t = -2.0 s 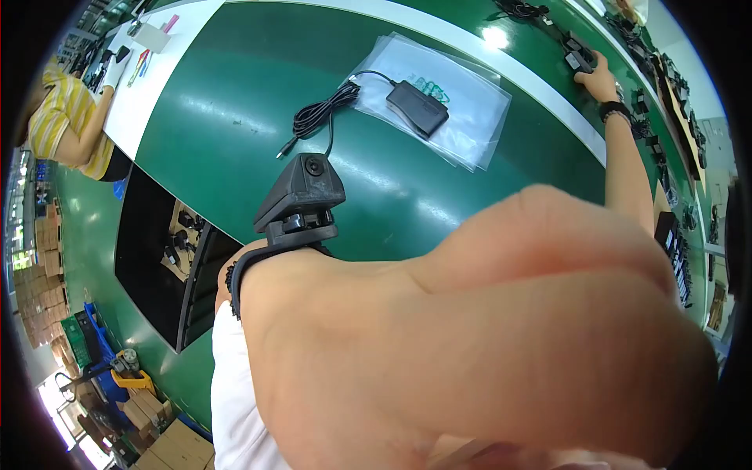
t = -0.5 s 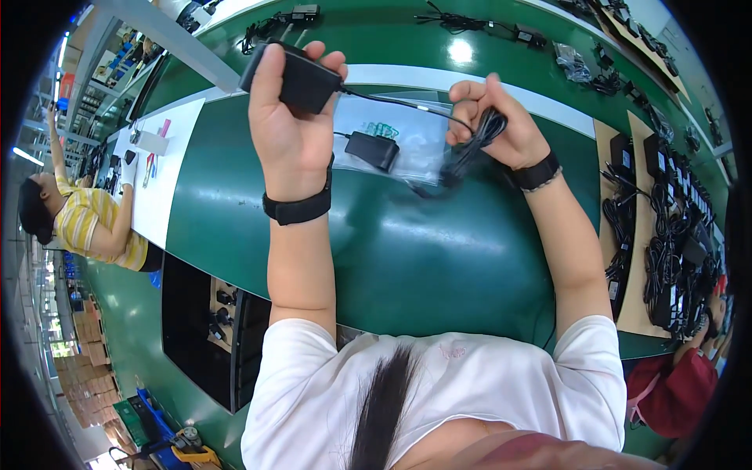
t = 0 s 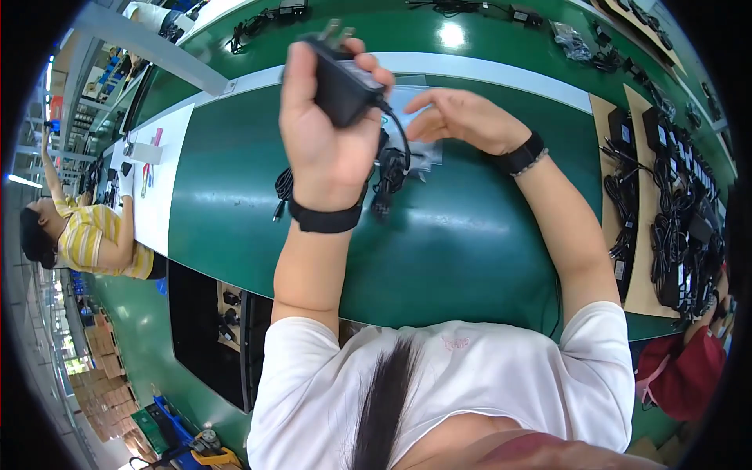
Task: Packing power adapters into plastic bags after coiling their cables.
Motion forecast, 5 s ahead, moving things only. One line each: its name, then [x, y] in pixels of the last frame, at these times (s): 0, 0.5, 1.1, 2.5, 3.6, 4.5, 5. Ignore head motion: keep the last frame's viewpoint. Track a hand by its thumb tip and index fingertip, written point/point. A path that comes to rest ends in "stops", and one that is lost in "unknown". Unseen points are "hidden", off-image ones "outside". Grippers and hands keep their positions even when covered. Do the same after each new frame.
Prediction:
black power adapter with cable: [338, 85] [257, 86] [379, 86] [400, 89] [396, 92] [607, 28] hidden
left hand: [299, 48]/[338, 41] [208, 77]/[236, 61] [387, 55]/[387, 50] [440, 101]/[399, 70] [433, 98]/[391, 68] [153, 452]/[105, 410] outside
right hand: [440, 89]/[417, 102] [391, 202]/[375, 168] [459, 83]/[439, 45] [441, 133]/[436, 64] [468, 81]/[428, 89] [613, 55]/[621, 13] unknown

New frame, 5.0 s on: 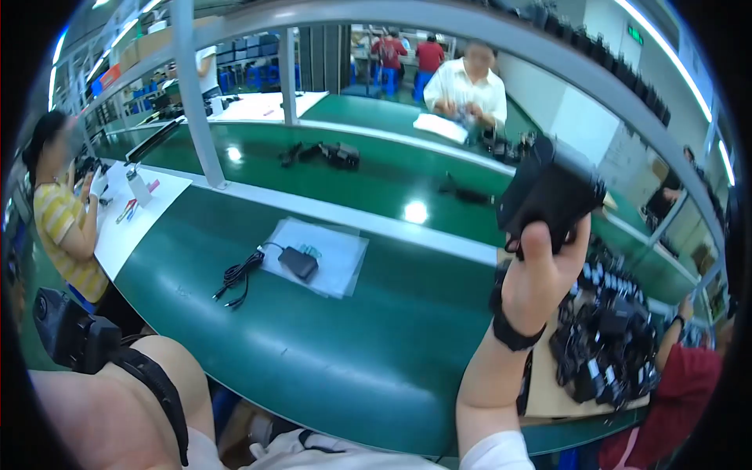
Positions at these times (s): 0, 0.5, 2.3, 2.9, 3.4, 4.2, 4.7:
black power adapter with cable: [549, 194] [559, 175] [369, 250] [381, 267] [359, 298] [350, 218] [324, 235]
clear plastic bag: hidden hidden [342, 272] [358, 292] [352, 279] [336, 210] [334, 228]
left hand: [154, 457]/[129, 435] [365, 268]/[352, 253] [374, 303]/[347, 301] [379, 320]/[356, 315] [351, 271]/[348, 272] [395, 282]/[382, 278] [302, 205]/[257, 179]
right hand: [535, 229]/[567, 186] [557, 199]/[569, 179] [376, 253]/[370, 251] [391, 270]/[384, 270] [364, 312]/[367, 284] [349, 244]/[360, 212] [332, 255]/[353, 208]

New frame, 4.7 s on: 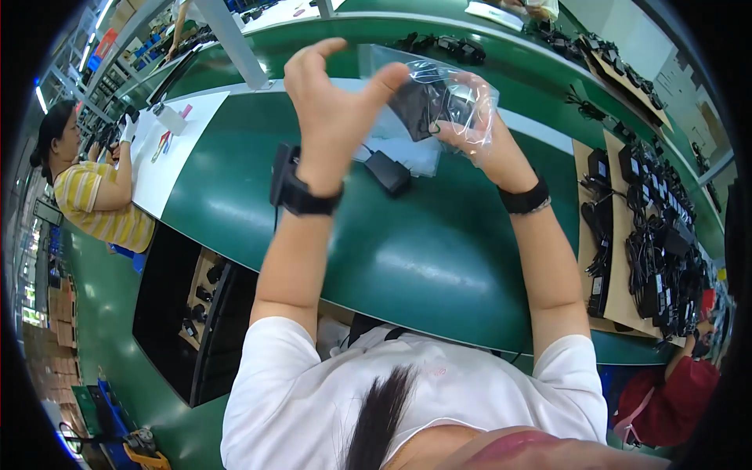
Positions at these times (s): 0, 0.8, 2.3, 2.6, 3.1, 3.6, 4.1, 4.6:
black power adapter with cable: [421, 106] [390, 128] [384, 134] [375, 133] [347, 121] [357, 126] [379, 143] [406, 153]
clear plastic bag: [432, 98] [416, 138] [413, 138] [398, 138] [371, 117] [392, 114] [415, 123] [438, 123]
left hand: [397, 69]/[332, 43] [402, 127]/[407, 115] [405, 140]/[405, 119] [397, 137]/[396, 124] [364, 119]/[367, 109] [383, 126]/[378, 111] [413, 142]/[402, 116] [417, 134]/[416, 130]
right hand: [436, 128]/[450, 76] [427, 131]/[411, 108] [435, 133]/[435, 125] [420, 141]/[415, 129] [461, 112]/[449, 123] [458, 102]/[450, 110] [438, 112]/[405, 112] [435, 125]/[425, 129]

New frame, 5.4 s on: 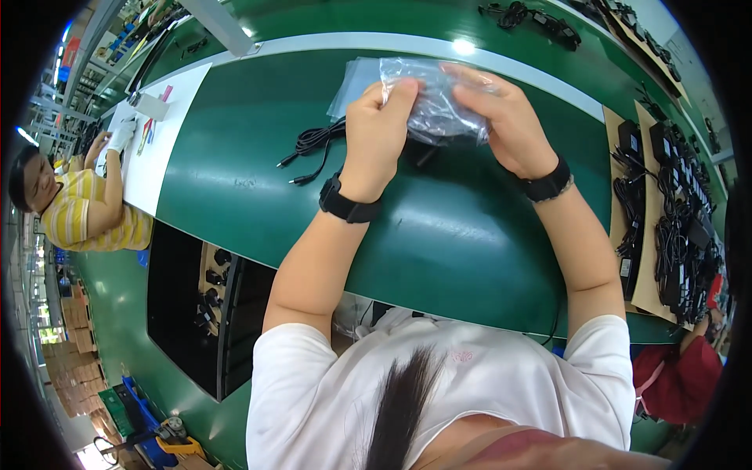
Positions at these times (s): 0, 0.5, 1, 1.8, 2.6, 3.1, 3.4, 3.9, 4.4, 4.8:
black power adapter with cable: [432, 108] [423, 9] [515, 34] stops
black power adapter with cable: [421, 153] [421, 153] [421, 153] [421, 153] [403, 126] [387, 82] stops
black power adapter with cable: [700, 230] [700, 230] [700, 230] [700, 230] [700, 230] [700, 230] [700, 230] [704, 223] [690, 186] [583, 51]
clear plastic bag: [432, 101] [421, 7] [514, 32] stops
left hand: [408, 81]/[422, 88] [346, 71]/[301, 47] [355, 83]/[346, 68] [383, 93]/[378, 78] [382, 93]/[375, 70] [367, 84]/[358, 64] [393, 104]/[387, 78] [398, 96]/[393, 71] [583, 146]/[574, 81] outside
right hand: [465, 82]/[445, 70] [424, 15]/[417, 3] [521, 24]/[529, 19] [555, 53]/[554, 53] [414, 141]/[404, 109] [389, 103]/[393, 77] [610, 135]/[611, 106] [701, 228]/[711, 205] unknown

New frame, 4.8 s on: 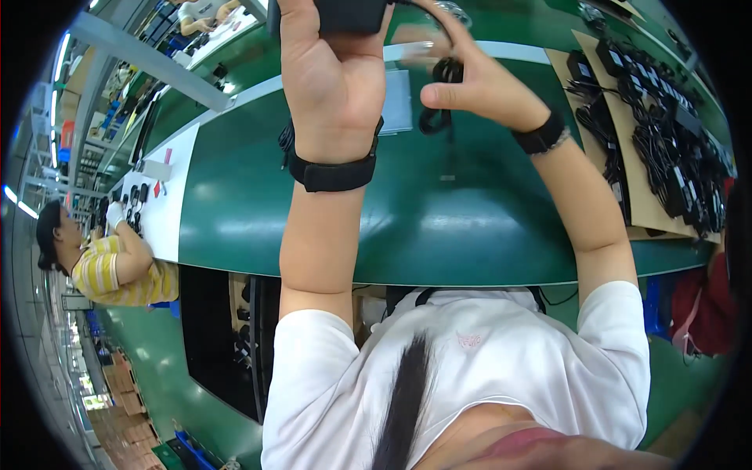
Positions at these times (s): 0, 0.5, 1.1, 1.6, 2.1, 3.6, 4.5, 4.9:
black power adapter with cable: [341, 14] [390, 89] [376, 105] [374, 122] [372, 115] [589, 6] outside [565, 1]
left hand: outside [400, 84]/[397, 75] [409, 108]/[402, 98] [413, 129]/[384, 103] [405, 115]/[385, 105] [359, 88]/[348, 94] [327, 94]/[309, 87] [340, 95]/[326, 103]
right hand: [419, 77]/[408, 12] [431, 68]/[414, 59] [410, 125]/[391, 84] [424, 98]/[406, 113] [417, 133]/[404, 139] [493, 10]/outside [484, 13]/outside [476, 15]/outside

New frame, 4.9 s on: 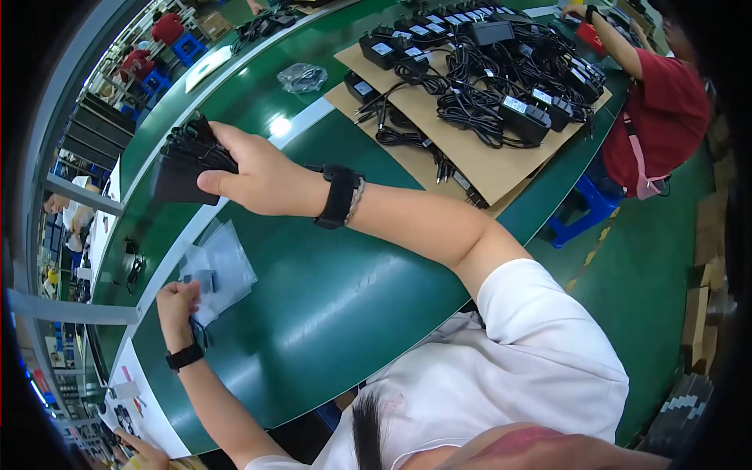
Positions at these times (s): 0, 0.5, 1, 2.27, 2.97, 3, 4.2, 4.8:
black power adapter with cable: [188, 168] [234, 225] [243, 263] [205, 255] [195, 236] [192, 243] [188, 300] [191, 301]
clear plastic bag: [209, 268] [243, 273] [226, 265] [190, 248] [194, 242] [204, 234] [196, 280] [191, 264]
left hand: [196, 281]/[192, 294] [285, 259]/[263, 285] [214, 263]/[229, 285] [239, 253]/[236, 271] [192, 261]/[178, 271] [164, 265]/[146, 281] [200, 287]/[196, 276] [200, 288]/[191, 274]
right hand: [203, 183]/[197, 136] [241, 212]/[237, 226] [256, 265]/[230, 233] [234, 248]/[209, 221] [205, 251]/[189, 214] [210, 253]/[194, 217] [221, 251]/[204, 225] [222, 209]/[219, 202]

